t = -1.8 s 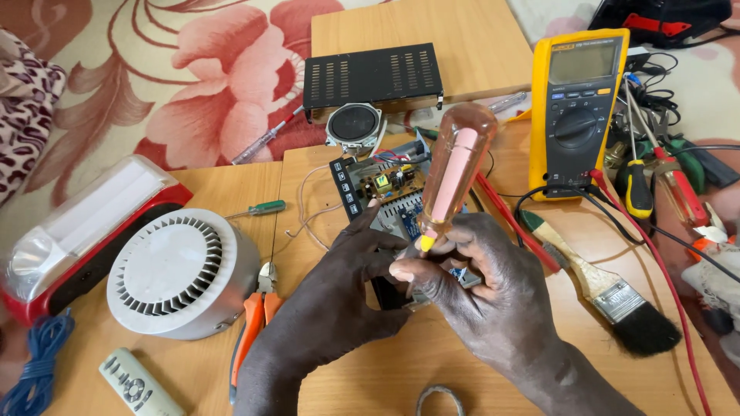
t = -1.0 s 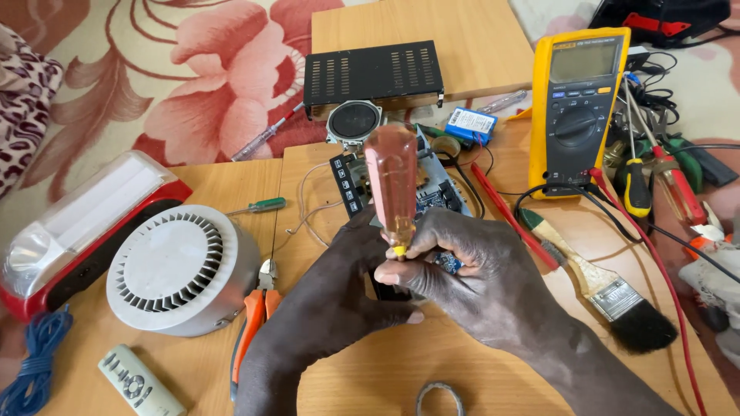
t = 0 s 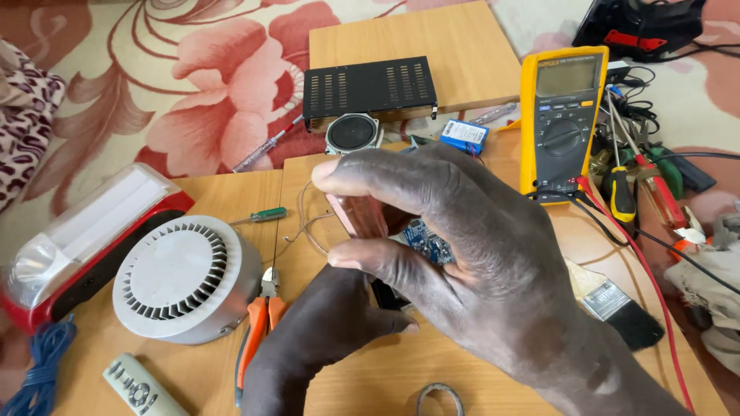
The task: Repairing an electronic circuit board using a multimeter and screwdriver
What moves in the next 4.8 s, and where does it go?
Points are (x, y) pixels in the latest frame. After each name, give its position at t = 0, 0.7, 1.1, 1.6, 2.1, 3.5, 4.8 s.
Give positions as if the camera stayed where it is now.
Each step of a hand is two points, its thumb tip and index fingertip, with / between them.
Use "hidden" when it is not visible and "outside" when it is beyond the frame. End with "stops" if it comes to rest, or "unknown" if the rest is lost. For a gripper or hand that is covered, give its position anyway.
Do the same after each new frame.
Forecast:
pink-handled screwdriver: (365, 222) (353, 230) (389, 199) (416, 222) (350, 250) (475, 159) (450, 189)
open set-top box with circuit boards: (419, 231) (414, 236) (405, 211) (401, 216) (405, 217) (401, 218) (396, 218)
left hand: (400, 326)/(389, 292) (407, 310)/(404, 241) (401, 309)/(409, 251) (402, 312)/(413, 285) (401, 308)/(403, 260) (404, 330)/(397, 302) (410, 311)/(400, 288)
right hand: (340, 261)/(344, 177) (360, 248)/(317, 212) (383, 227)/(353, 217) (405, 285)/(386, 262) (389, 295)/(372, 273) (426, 258)/(431, 232) (402, 279)/(425, 264)

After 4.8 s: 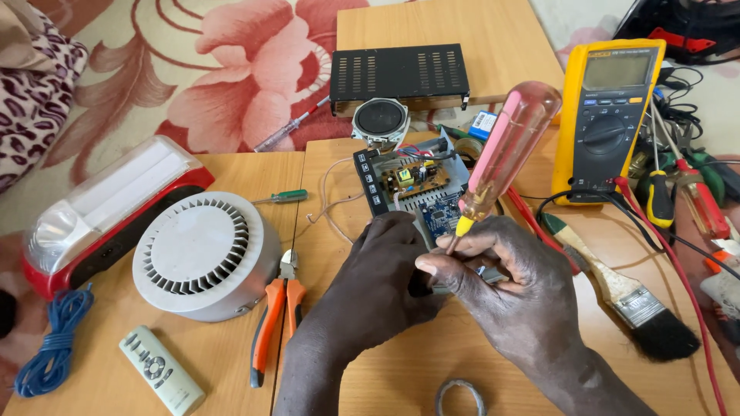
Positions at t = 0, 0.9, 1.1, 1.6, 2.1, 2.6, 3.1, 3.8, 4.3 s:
pink-handled screwdriver: (488, 183) (487, 185) (490, 171) (560, 146) (453, 195) (436, 189) (433, 189) (484, 168) (488, 161)
left hand: (433, 306)/(425, 282) (429, 307)/(435, 274) (433, 302)/(453, 256) (431, 315)/(419, 294) (420, 306)/(426, 293) (414, 294)/(411, 303) (424, 290)/(427, 284) (398, 232)/(398, 216) (314, 189)/(338, 214)
right hand: (431, 273)/(456, 259) (432, 272)/(451, 263) (442, 268)/(420, 247) (486, 229)/(488, 202) (467, 242)/(455, 239) (463, 242)/(448, 231) (457, 243)/(452, 235) (484, 224)/(496, 205) (503, 203)/(515, 227)

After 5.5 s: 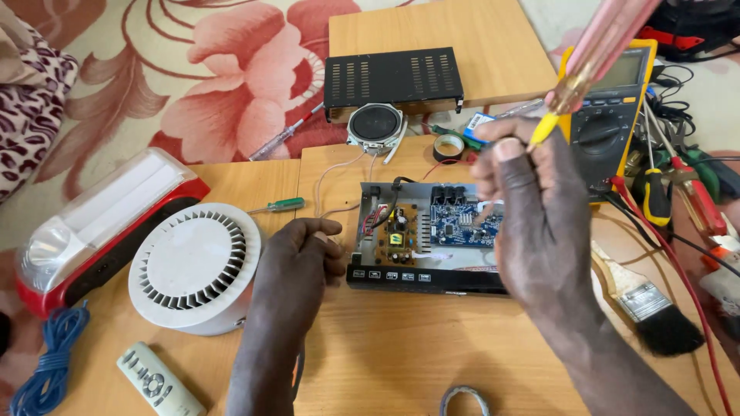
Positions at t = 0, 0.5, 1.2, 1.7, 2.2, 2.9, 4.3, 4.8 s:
pink-handled screwdriver: (569, 92) (479, 141) (432, 160) (425, 167) (408, 166) (419, 181) (368, 213) (385, 233)
open set-top box with circuit boards: (445, 237) (463, 239) (463, 238) (463, 238) (460, 235) (455, 233) (431, 248) (447, 237)
left hand: (319, 239)/(338, 231) (369, 273)/(386, 272) (378, 273)/(387, 281) (379, 270)/(388, 276) (377, 270)/(385, 280) (371, 267)/(386, 269) (368, 289)/(390, 285) (379, 276)/(394, 288)
right hand: (508, 152)/(483, 134) (407, 212)/(405, 196) (386, 241)/(402, 230) (378, 247)/(400, 232) (374, 250)/(384, 239) (381, 256)/(376, 240) (351, 260)/(365, 196) (422, 232)/(421, 206)

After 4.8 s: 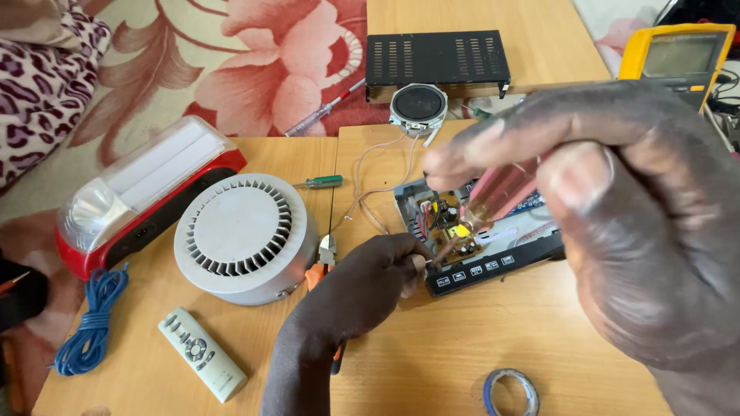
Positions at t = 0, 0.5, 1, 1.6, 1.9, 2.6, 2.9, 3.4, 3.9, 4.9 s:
pink-handled screwdriver: (488, 202) (476, 177) (535, 178) (489, 150) (532, 138) (583, 134) (579, 130) (568, 127) (561, 124) (554, 127)
left hand: (415, 263)/(429, 277) (409, 261)/(425, 274) (414, 255)/(416, 279) (401, 264)/(426, 269) (403, 246)/(426, 257) (419, 276)/(422, 270) (419, 270)/(420, 267) (423, 275)/(418, 275) (416, 270)/(418, 270) (381, 270)/(376, 287)
right hand: (543, 199)/(525, 177) (419, 251)/(415, 226) (464, 245)/(449, 212) (436, 245)/(423, 214) (462, 231)/(454, 194) (495, 208)/(490, 179) (497, 205)/(493, 179) (494, 200)/(490, 172) (494, 201)/(487, 177) (486, 207)/(483, 181)

